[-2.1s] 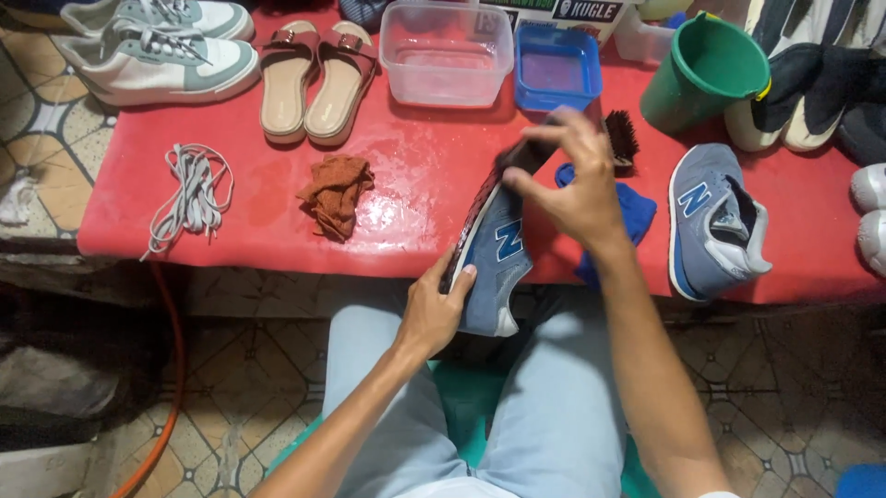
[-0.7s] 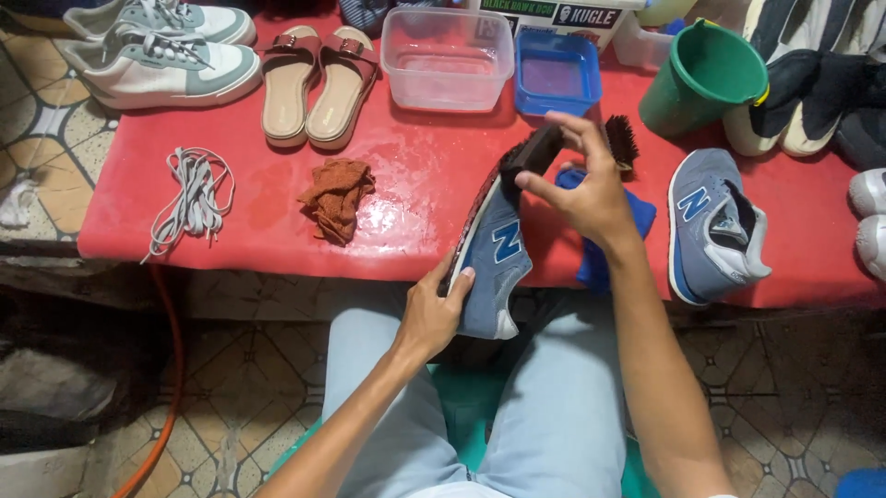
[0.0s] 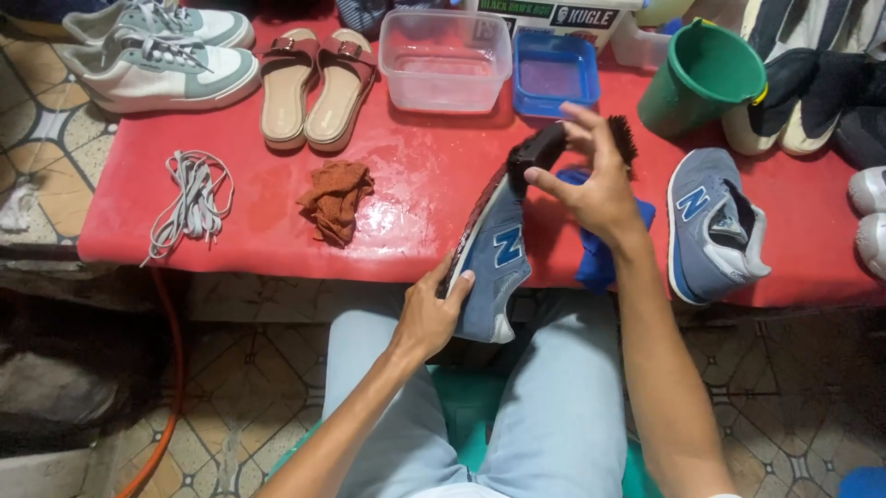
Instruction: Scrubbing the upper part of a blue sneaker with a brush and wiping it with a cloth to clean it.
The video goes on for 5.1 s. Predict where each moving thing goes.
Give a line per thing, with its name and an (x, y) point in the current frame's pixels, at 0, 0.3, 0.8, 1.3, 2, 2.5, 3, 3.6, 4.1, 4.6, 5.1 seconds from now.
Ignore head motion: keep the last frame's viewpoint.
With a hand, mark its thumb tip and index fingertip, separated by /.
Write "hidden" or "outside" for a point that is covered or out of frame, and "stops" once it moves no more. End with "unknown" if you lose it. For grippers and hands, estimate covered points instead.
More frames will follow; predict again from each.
black-bristled shoe brush: (539, 149) (556, 149) (555, 146) (537, 159) (539, 163) (539, 163) (550, 153) (536, 160) (541, 157) (552, 150) (552, 150)
right hand: (528, 175)/(568, 106) (550, 153)/(589, 108) (544, 153)/(585, 112) (528, 185)/(540, 138) (529, 192)/(539, 144) (521, 189)/(534, 143) (529, 177)/(551, 125) (523, 189)/(548, 119) (523, 191)/(551, 115) (523, 174)/(557, 118) (525, 176)/(557, 118)

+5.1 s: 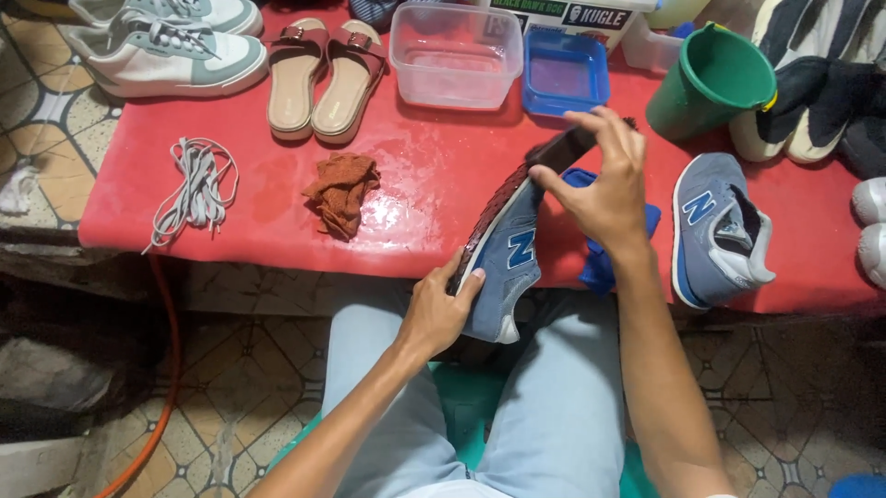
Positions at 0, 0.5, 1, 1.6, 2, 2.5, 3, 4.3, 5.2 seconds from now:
black-bristled shoe brush: (562, 149) (547, 156) (543, 161) (562, 149) (536, 164) (520, 175) (525, 171) (531, 165) (518, 180)
right hand: (534, 175)/(568, 118) (526, 185)/(554, 119) (528, 195)/(552, 118) (538, 169)/(566, 117) (514, 193)/(533, 134) (493, 208)/(501, 147) (498, 210)/(510, 154) (512, 198)/(529, 127) (494, 221)/(506, 147)

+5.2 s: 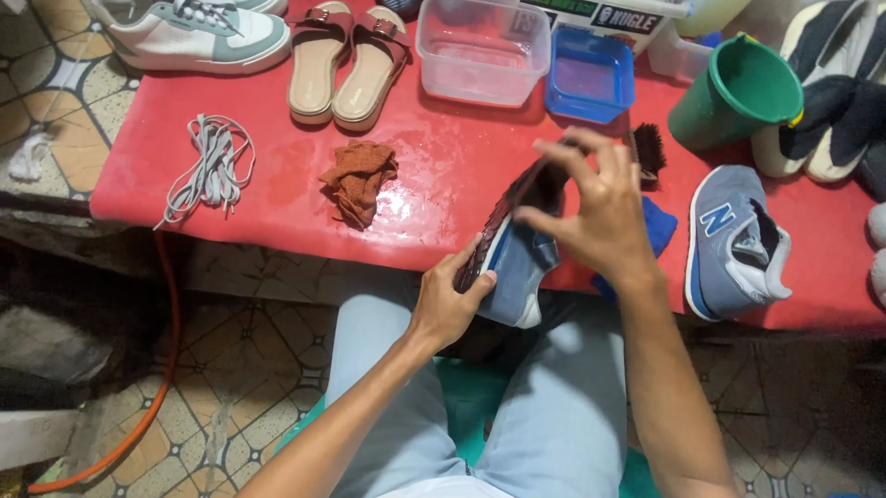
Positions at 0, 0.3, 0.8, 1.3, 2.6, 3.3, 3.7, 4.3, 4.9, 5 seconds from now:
black-bristled shoe brush: (544, 180) (539, 180) (551, 168) (590, 153) (587, 155) (550, 173) (554, 165) (544, 183) (583, 154) (594, 153)
left hand: (496, 273)/(483, 231) (490, 271)/(481, 232) (488, 270)/(481, 231) (476, 267)/(479, 227) (486, 277)/(480, 230) (487, 275)/(479, 229) (489, 274)/(478, 228) (488, 277)/(480, 230) stops
right hand: (516, 220)/(535, 145) (513, 216)/(525, 157) (525, 199)/(548, 142) (578, 157)/(596, 127) (555, 177)/(600, 116) (518, 210)/(544, 142) (521, 193)/(546, 136) (518, 223)/(533, 149) (561, 169)/(596, 118) (568, 171)/(609, 112)

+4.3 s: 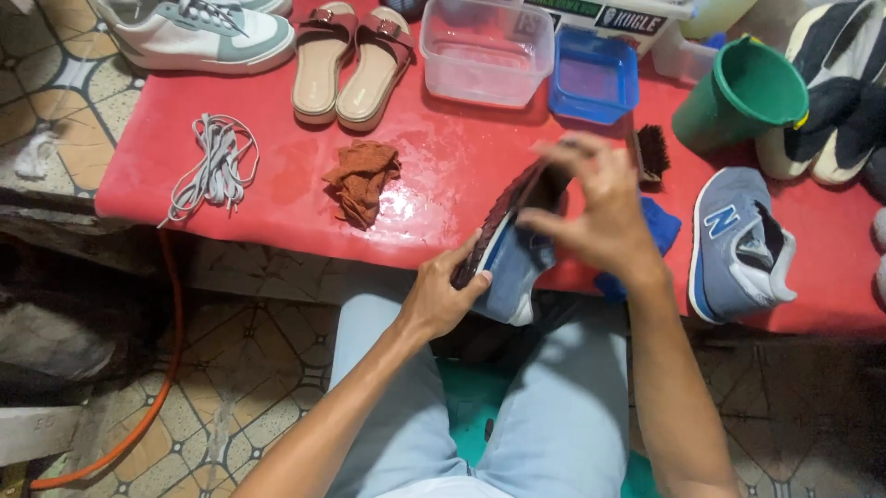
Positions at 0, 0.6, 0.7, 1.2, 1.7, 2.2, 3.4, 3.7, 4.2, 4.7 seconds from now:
black-bristled shoe brush: (547, 183) (586, 153) (596, 153) (601, 152) (560, 167) (544, 195) (512, 218) (503, 235) (550, 174) (593, 160)
right hand: (520, 223)/(535, 148) (563, 168)/(599, 118) (570, 171)/(611, 111) (575, 166)/(618, 110) (525, 197)/(558, 129) (519, 231)/(531, 150) (503, 255)/(501, 162) (488, 278)/(490, 180) (523, 208)/(552, 125) (574, 178)/(620, 112)

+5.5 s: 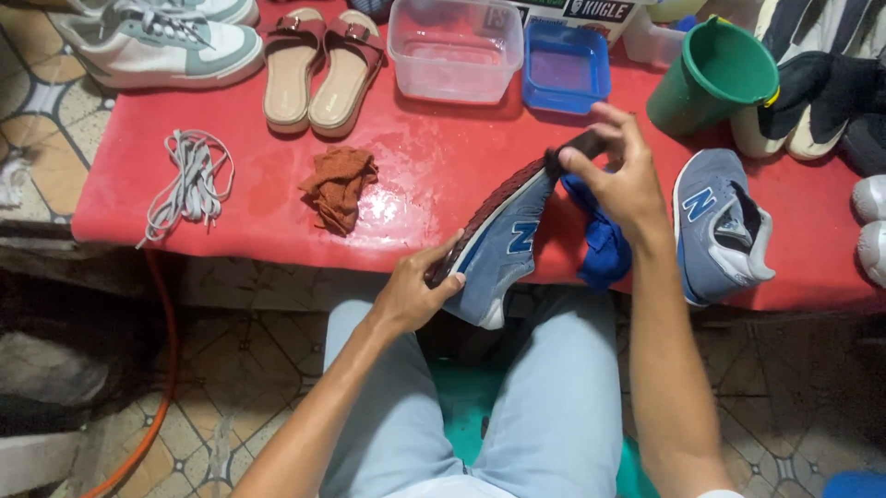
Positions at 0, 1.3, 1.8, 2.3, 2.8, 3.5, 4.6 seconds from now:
black-bristled shoe brush: (574, 151) (557, 153) (508, 201) (495, 212) (559, 147) (583, 147) (517, 174)
right hand: (561, 156)/(594, 106) (525, 184)/(558, 110) (487, 234)/(495, 176) (477, 246)/(477, 181) (542, 166)/(572, 111) (564, 154)/(604, 106) (488, 213)/(501, 143)

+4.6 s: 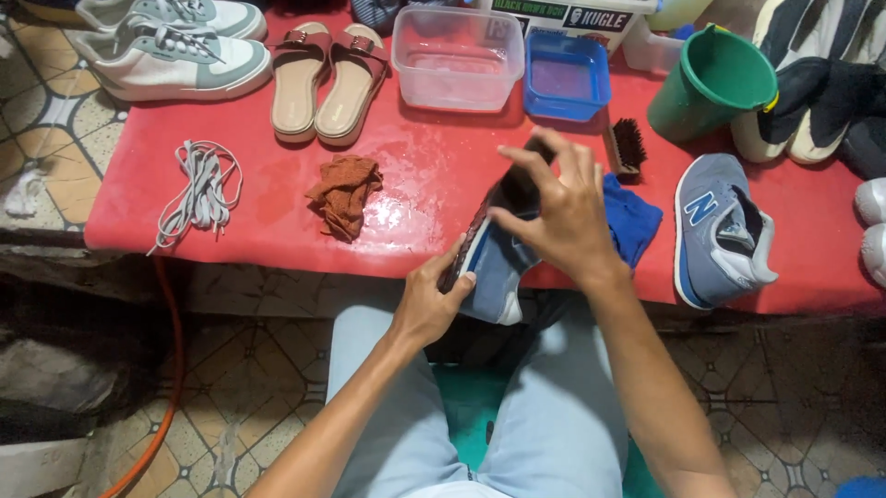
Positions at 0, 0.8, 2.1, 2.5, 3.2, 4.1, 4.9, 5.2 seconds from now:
blue New Balance sneaker: (496, 252) (483, 221) (492, 237) (488, 234) (481, 249) (457, 224) (471, 224) (435, 224)
black-bristled shoe brush: (521, 180) (560, 184) hidden (543, 200) stops
blue cloth: (627, 221) (627, 221) (456, 129) (438, 204) (425, 208) (451, 234) (533, 312) (508, 294)
left hand: (475, 277)/(466, 236) (456, 271)/(450, 226) (467, 280)/(459, 236) (467, 273)/(456, 242) (447, 257)/(444, 239) (474, 270)/(385, 188) (462, 230)/(425, 213) (452, 238)/(392, 197)
right hand: (492, 218)/(504, 150) (590, 152)/(560, 170) (504, 148)/(495, 130) (461, 229)/(459, 214) (466, 223)/(461, 217) (511, 230)/(484, 210) (549, 255)/(523, 244) (528, 292)/(525, 257)

